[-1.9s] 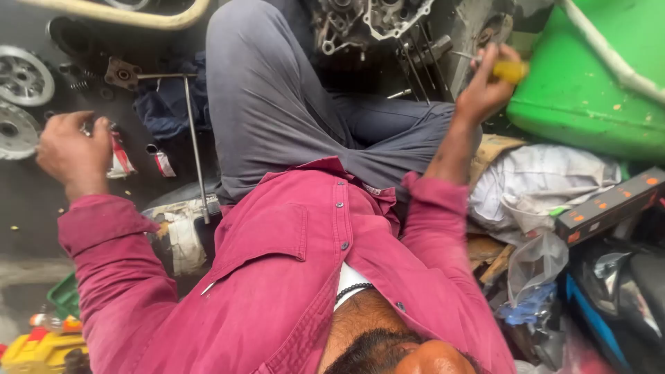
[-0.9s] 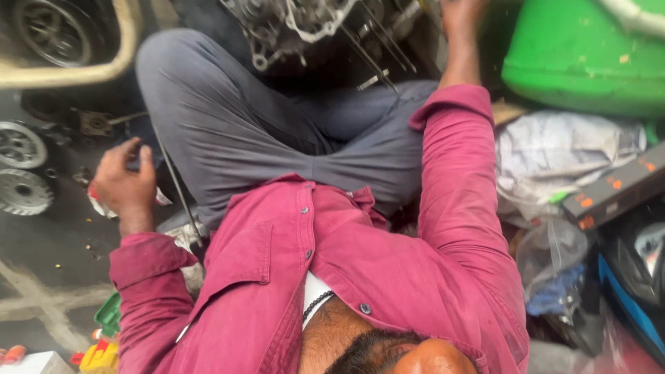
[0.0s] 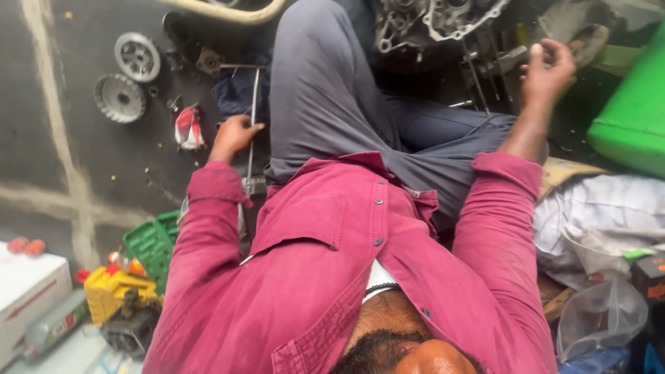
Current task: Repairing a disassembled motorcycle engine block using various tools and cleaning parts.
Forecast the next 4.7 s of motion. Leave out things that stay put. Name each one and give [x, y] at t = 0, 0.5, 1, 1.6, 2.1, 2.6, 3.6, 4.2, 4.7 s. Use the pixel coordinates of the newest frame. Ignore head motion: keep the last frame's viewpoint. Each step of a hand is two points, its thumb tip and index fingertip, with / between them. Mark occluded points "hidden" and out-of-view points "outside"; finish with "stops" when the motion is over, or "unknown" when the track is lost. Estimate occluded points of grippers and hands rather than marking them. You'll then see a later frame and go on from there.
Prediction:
metal T-handle socket wrench: [253, 116] [188, 76] outside [484, 8] [513, 2] outside outside outside outside
left hand: [262, 123]/[253, 126] [196, 117]/[198, 116] [422, 23]/[423, 8] [460, 30]/[457, 19] [471, 22]/[464, 10] [474, 12]/outside [524, 8]/outside outside outside
right hand: [536, 46]/[545, 39] [532, 47]/[537, 44] [541, 53]/[545, 50] [537, 53]/[540, 49] [532, 53]/[537, 47] [530, 51]/[535, 48] outside outside outside

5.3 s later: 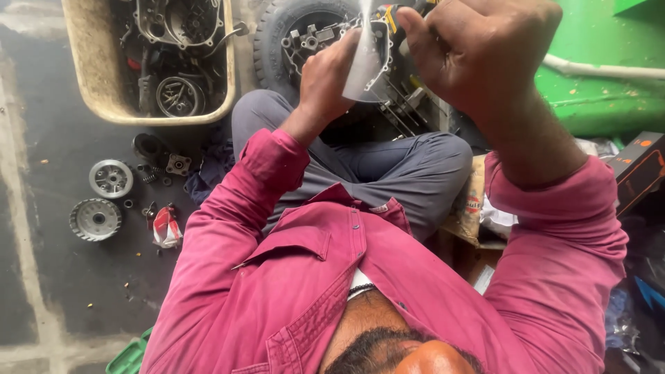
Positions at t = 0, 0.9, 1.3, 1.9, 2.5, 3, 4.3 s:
metal T-handle socket wrench: [364, 36] [371, 47] [372, 40] [378, 41] [374, 54] [384, 66] [400, 53]
left hand: [375, 66]/[363, 32] [374, 61]/[370, 54] [377, 61]/[369, 45] [379, 65]/[373, 43] [377, 68]/[376, 57] [380, 78]/[376, 72] [392, 69]/[384, 64]
right hand: [415, 17]/[442, 42] [384, 44]/[383, 39] unknown

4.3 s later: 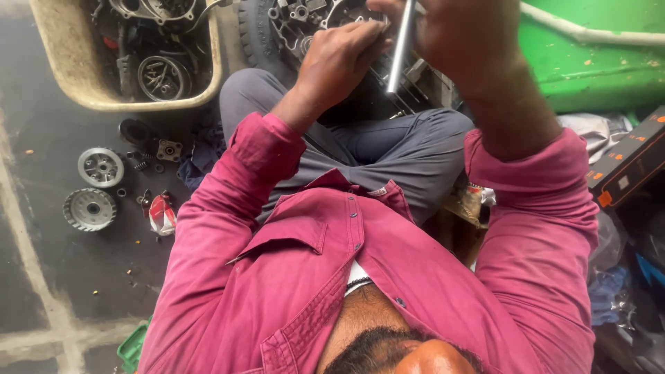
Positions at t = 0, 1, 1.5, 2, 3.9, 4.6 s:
metal T-handle socket wrench: [397, 23] [415, 18] [414, 8] [403, 0] [407, 16] [408, 17]
left hand: [389, 41]/[379, 36] [409, 41]/[400, 29] [409, 31]/[397, 13] [407, 30]/[394, 14] [406, 32]/[399, 17] [409, 35]/[394, 34]
right hand: [385, 9]/[404, 3] [433, 3]/[431, 6] outside outside outside outside

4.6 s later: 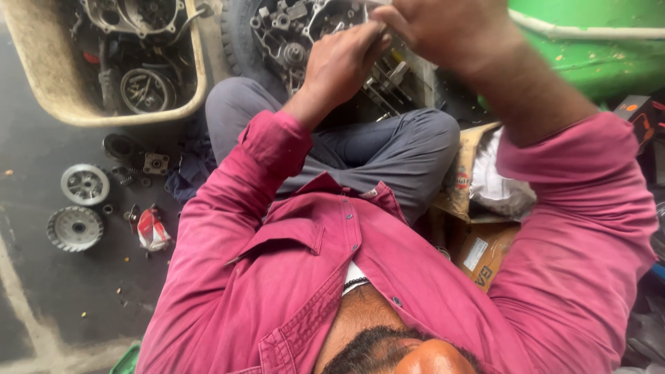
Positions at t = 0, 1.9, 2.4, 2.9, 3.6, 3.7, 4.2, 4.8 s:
metal T-handle socket wrench: [387, 23] [395, 51] [404, 57] [404, 22] [397, 20] [397, 18] [382, 23] [363, 22]
right hand: [385, 4]/[407, 7] [481, 15]/[424, 66] [489, 34]/[429, 72] [425, 0]/outside outside outside [373, 15]/outside [341, 15]/[352, 25]

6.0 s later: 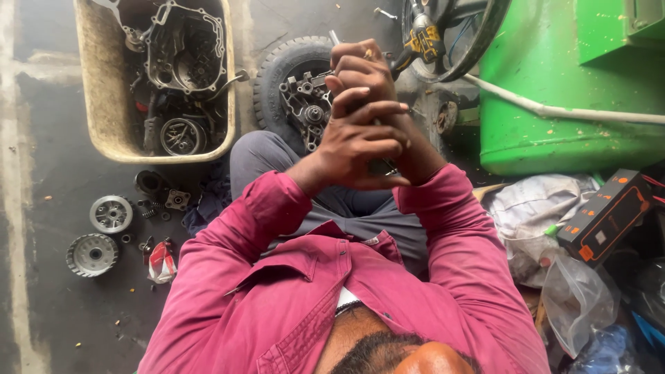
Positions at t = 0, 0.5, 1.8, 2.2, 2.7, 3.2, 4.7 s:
metal T-handle socket wrench: [355, 104] [359, 88] [322, 69] [316, 59] [317, 65] stops
left hand: [406, 180]/[394, 150] [352, 110]/[348, 88] [328, 84]/[323, 74] [323, 84]/[316, 83] [321, 88]/[315, 88] stops
right hand: [322, 77]/[336, 87] [340, 57]/[338, 62] [316, 72]/[311, 61] [311, 75]/[308, 65] [312, 82]/[304, 70] [311, 79]/[307, 71] [306, 72]/[316, 65]

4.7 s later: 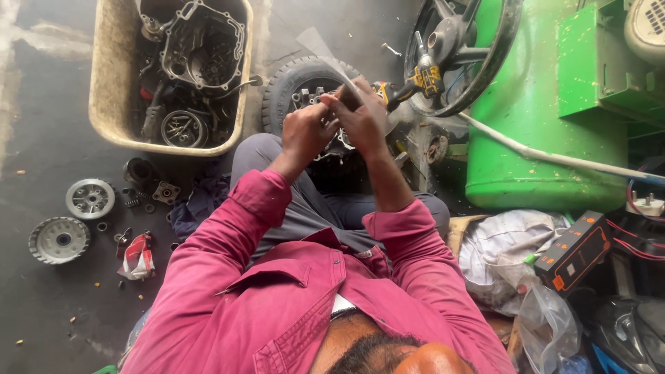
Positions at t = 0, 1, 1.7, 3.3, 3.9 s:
metal T-handle socket wrench: [341, 91] [348, 102] [346, 102] [357, 108] [349, 127]
left hand: [339, 117]/[333, 109] [341, 119]/[336, 117] [340, 116]/[337, 115] [348, 127]/[343, 125] [346, 132]/[344, 126]
right hand: [328, 96]/[337, 92] [337, 101]/[338, 94] [340, 103]/[340, 91] [349, 113]/[339, 72] [340, 99]/[364, 118]

